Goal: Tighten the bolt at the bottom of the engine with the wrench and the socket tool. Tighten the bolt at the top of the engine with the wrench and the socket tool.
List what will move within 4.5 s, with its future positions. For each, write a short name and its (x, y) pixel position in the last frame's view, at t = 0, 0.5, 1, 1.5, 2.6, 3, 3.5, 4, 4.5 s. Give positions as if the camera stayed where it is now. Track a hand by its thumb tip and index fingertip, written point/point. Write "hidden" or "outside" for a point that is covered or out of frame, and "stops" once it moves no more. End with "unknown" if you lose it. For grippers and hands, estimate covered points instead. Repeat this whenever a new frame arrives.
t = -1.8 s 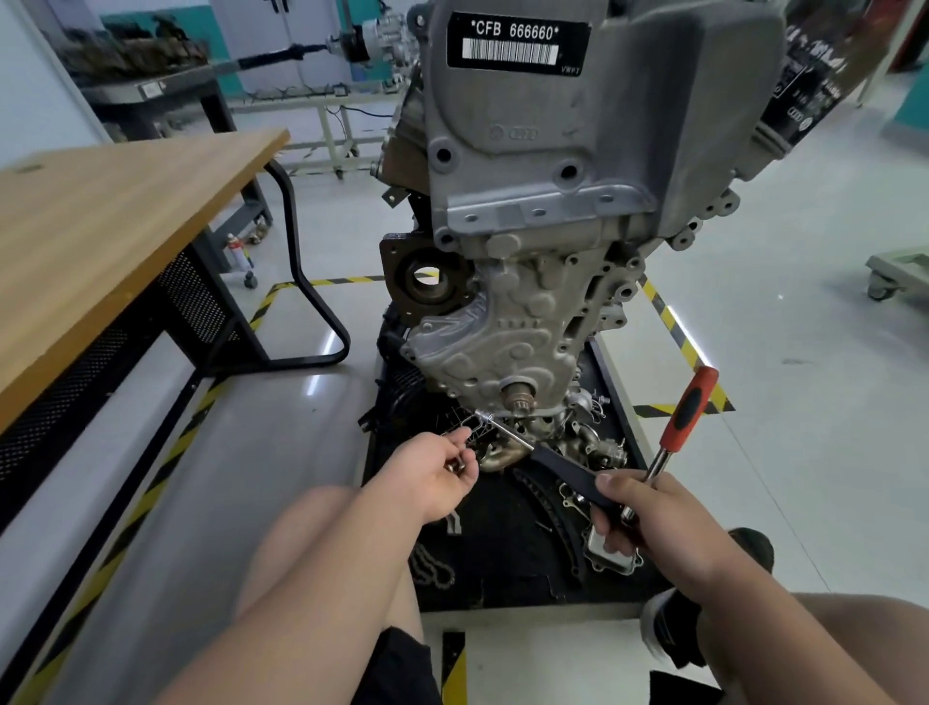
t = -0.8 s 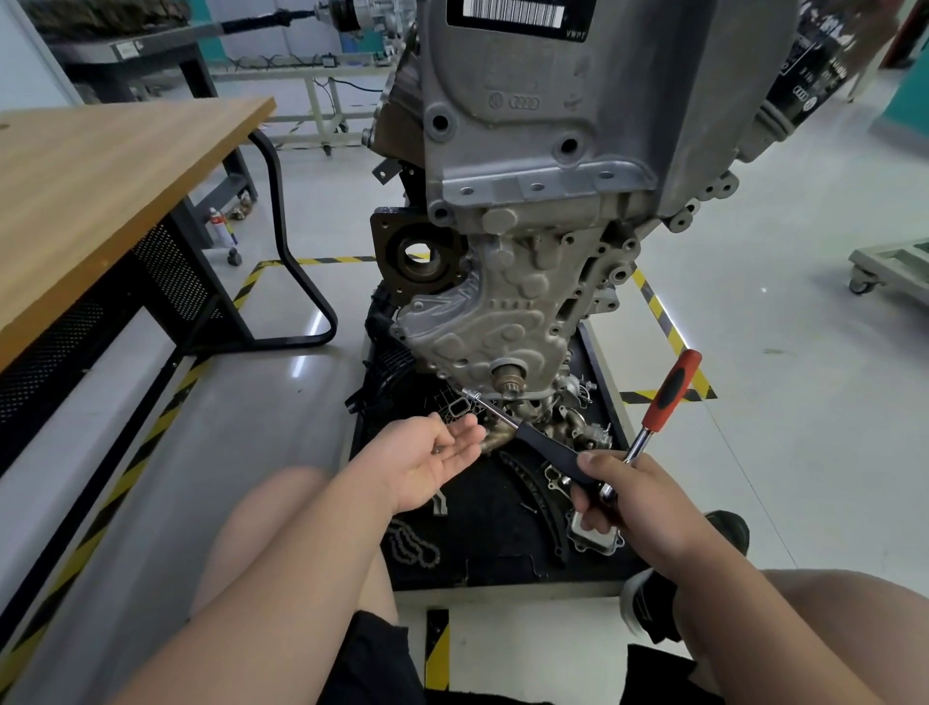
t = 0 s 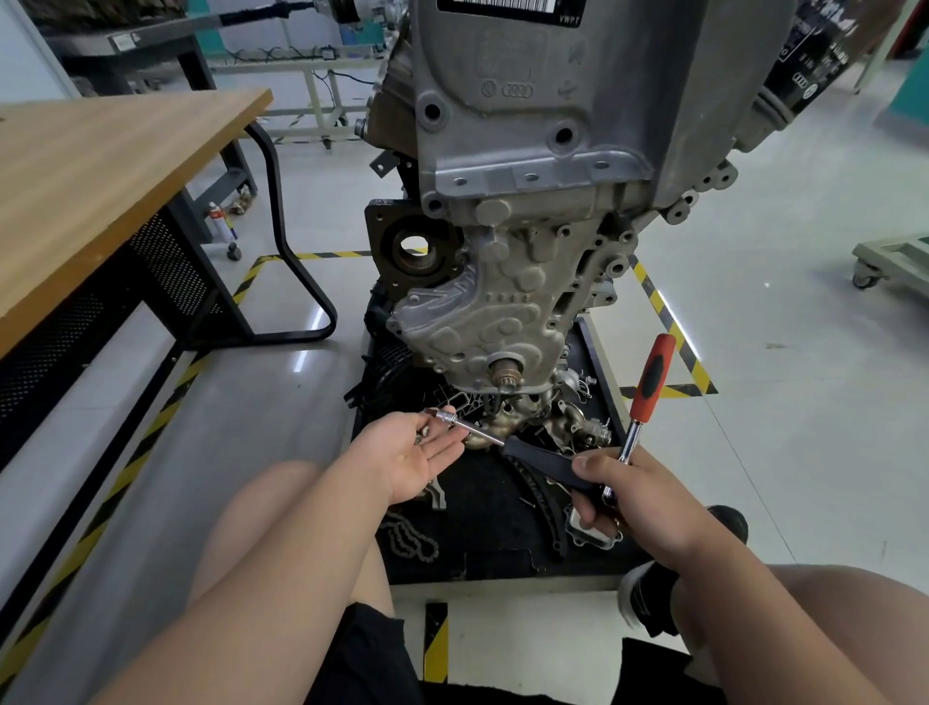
red-handled ratchet wrench with black socket driver: (631, 439) (629, 438) (609, 468) (594, 460) outside outside outside outside (569, 4)
left hand: (432, 419)/(451, 415) (424, 405)/(438, 403) (428, 406)/(438, 404) (406, 395)/(430, 401) outside outside outside outside/(392, 9) outside
right hand: (571, 463)/(582, 510) (571, 467)/(579, 505) (554, 482)/(559, 505) (535, 479)/(533, 494) outside outside (352, 12)/outside outside outside

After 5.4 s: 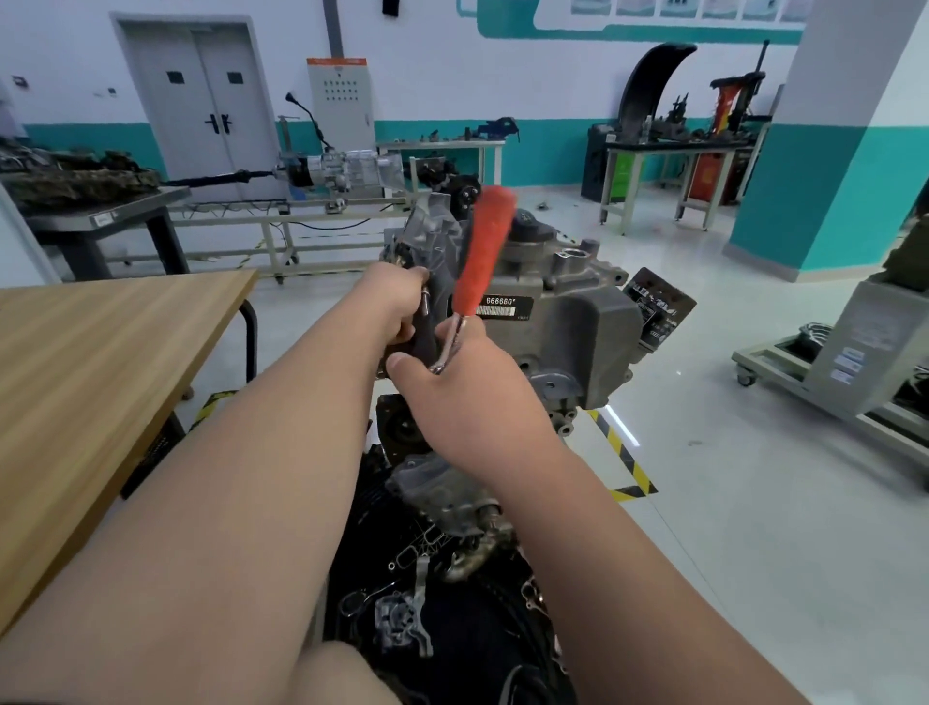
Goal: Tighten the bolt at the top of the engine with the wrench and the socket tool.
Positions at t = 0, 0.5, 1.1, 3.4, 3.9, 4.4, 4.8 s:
red-handled ratchet wrench with black socket driver: (454, 331) (483, 333) (519, 414) (444, 343) (452, 331) (515, 358) (591, 387)
left hand: (425, 275)/(427, 294) (429, 269)/(422, 290) (433, 298)/(432, 333) unknown
right hand: (393, 350)/(427, 346) (413, 337)/(432, 365) (454, 344)/(414, 361) (418, 354)/(457, 343) (437, 352)/(466, 365) (432, 353)/(416, 364) (498, 380)/(485, 372)

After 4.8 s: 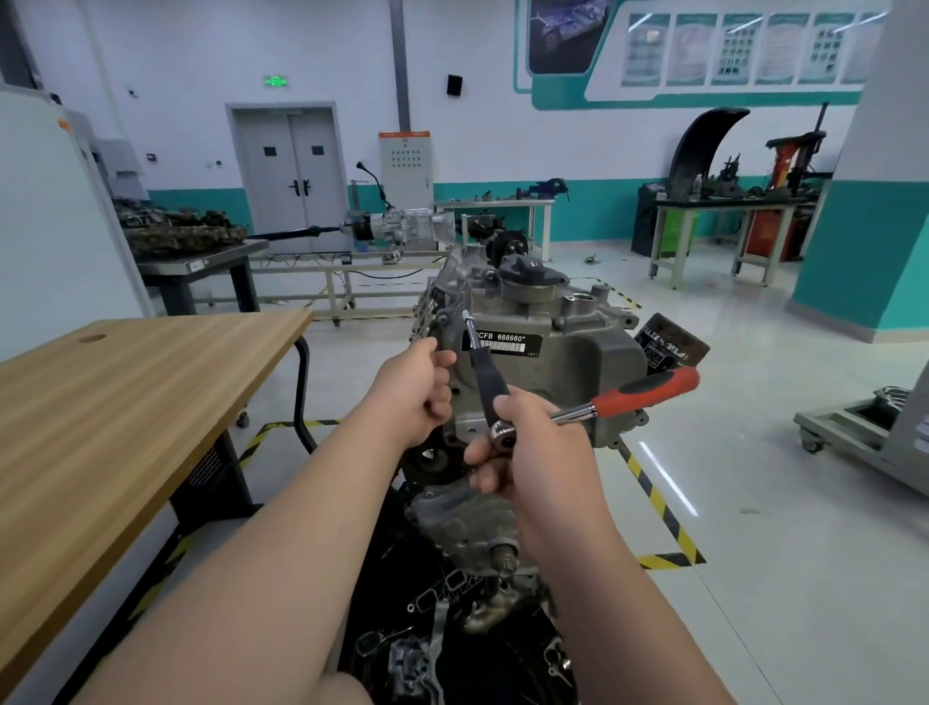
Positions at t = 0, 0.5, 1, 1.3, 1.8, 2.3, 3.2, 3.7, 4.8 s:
red-handled ratchet wrench with black socket driver: (576, 413) (705, 434) (704, 441) (731, 446) (829, 457) (807, 340) (729, 262) (722, 239) (704, 397)
small metal bolt: hidden (492, 333) (483, 344) (501, 346) (564, 316) (583, 296) (568, 279) (568, 282) hidden
left hand: (433, 344)/(453, 361) (470, 328)/(492, 325) (476, 338)/(498, 338) (496, 336)/(513, 342) (571, 317)/(583, 322) (580, 286)/(612, 302) (570, 274)/(594, 268) (578, 273)/(601, 272) (611, 321)/(623, 333)
right hand: (491, 402)/(480, 393) (628, 439)/(584, 406) (634, 454)/(585, 423) (653, 455)/(610, 425) (743, 461)/(697, 420) (716, 359)/(725, 388) (664, 299)/(667, 339) (651, 283)/(665, 318) (626, 366)/(605, 370)

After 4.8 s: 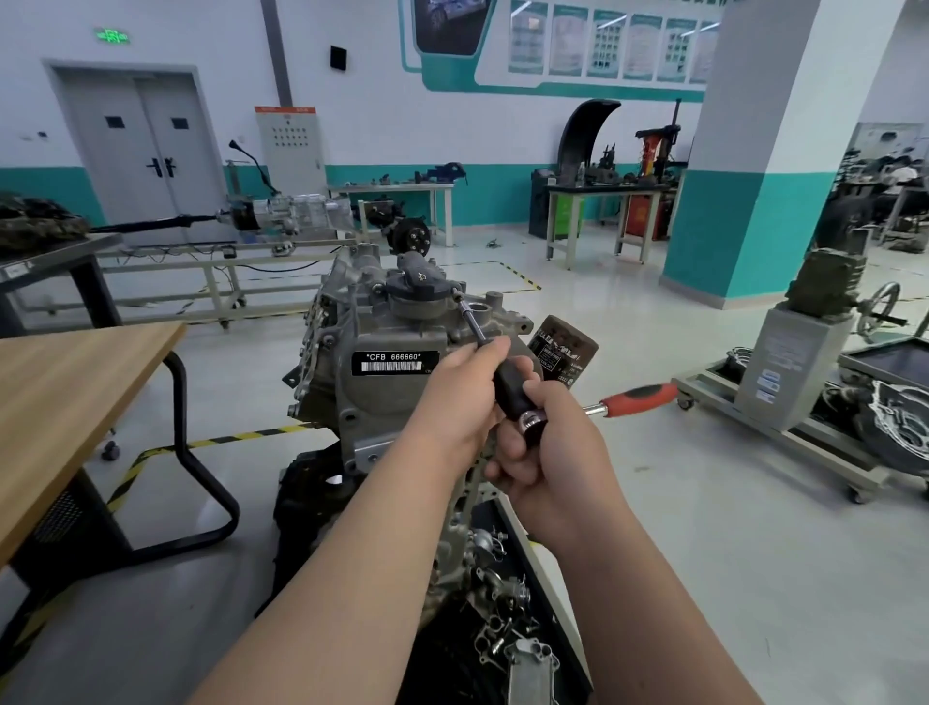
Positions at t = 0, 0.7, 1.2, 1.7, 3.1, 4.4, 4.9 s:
red-handled ratchet wrench with black socket driver: (592, 410) (582, 397) (558, 374) (600, 410) (596, 434) (593, 422) (589, 376)
left hand: (503, 336)/(516, 348) (494, 329)/(508, 349) (499, 328)/(512, 348) (513, 323)/(526, 338) (499, 335)/(523, 358) (489, 319)/(516, 336) (494, 327)/(524, 345)
right hand: (519, 385)/(499, 393) (508, 384)/(492, 408) (504, 377)/(505, 384) (543, 358)/(525, 344) (538, 387)/(518, 388) (537, 365)/(512, 361) (526, 360)/(495, 370)

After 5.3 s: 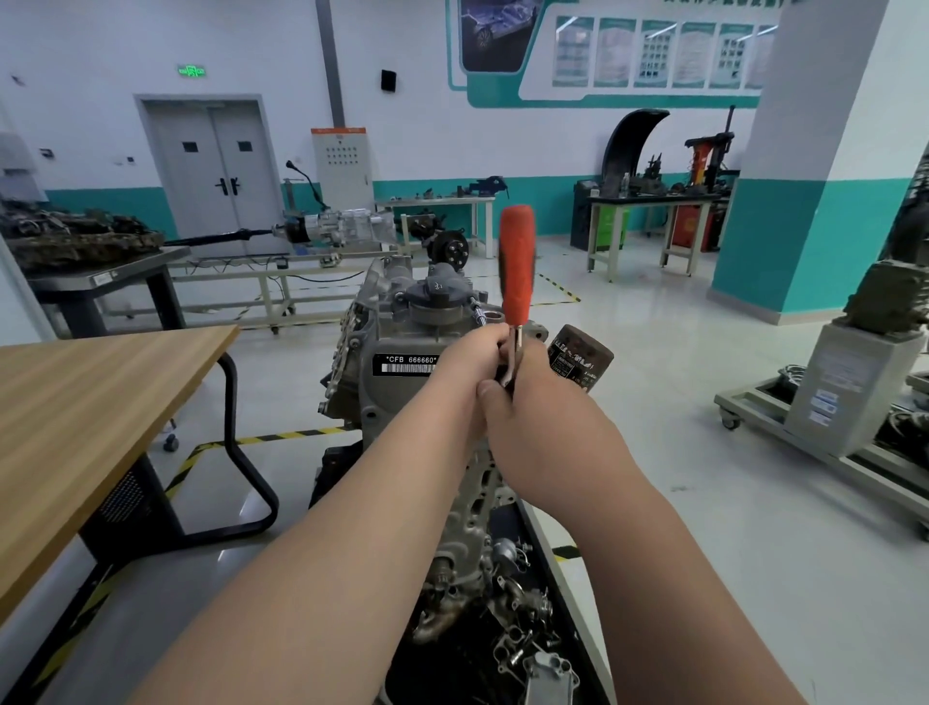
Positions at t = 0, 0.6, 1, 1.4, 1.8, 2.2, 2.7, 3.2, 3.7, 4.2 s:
red-handled ratchet wrench with black socket driver: (515, 342) (581, 433) (575, 421) (527, 359) (563, 368) (576, 445) (575, 413) (509, 358) (585, 378) (516, 407)
left hand: (506, 341)/(503, 349) (502, 328)/(522, 346) (502, 335)/(520, 346) (516, 350)/(519, 365) (492, 324)/(513, 347) (492, 329)/(514, 343) (497, 332)/(516, 344) (515, 345)/(518, 355) (500, 322)/(522, 355) (499, 326)/(523, 359)
right hand: (487, 372)/(505, 337) (534, 381)/(512, 370) (516, 386)/(481, 384) (499, 387)/(523, 362) (503, 369)/(512, 369) (514, 380)/(492, 376) (512, 373)/(485, 371) (498, 394)/(526, 334) (518, 366)/(493, 375) (522, 382)/(508, 376)

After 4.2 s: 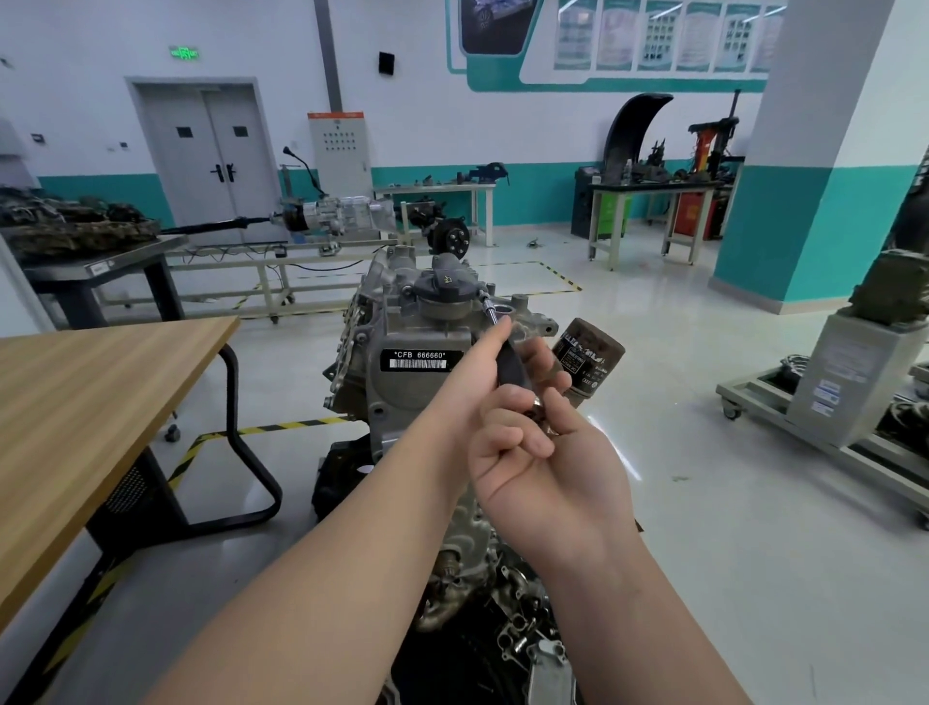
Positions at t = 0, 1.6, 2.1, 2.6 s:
red-handled ratchet wrench with black socket driver: (531, 406) (514, 406) (595, 400) (514, 325)
left hand: (512, 322)/(537, 355) (501, 329)/(528, 361) (516, 340)/(532, 363) (544, 349)/(560, 371)
right hand: (538, 380)/(528, 377) (529, 388)/(497, 412) (535, 374)/(509, 443) (524, 369)/(549, 385)

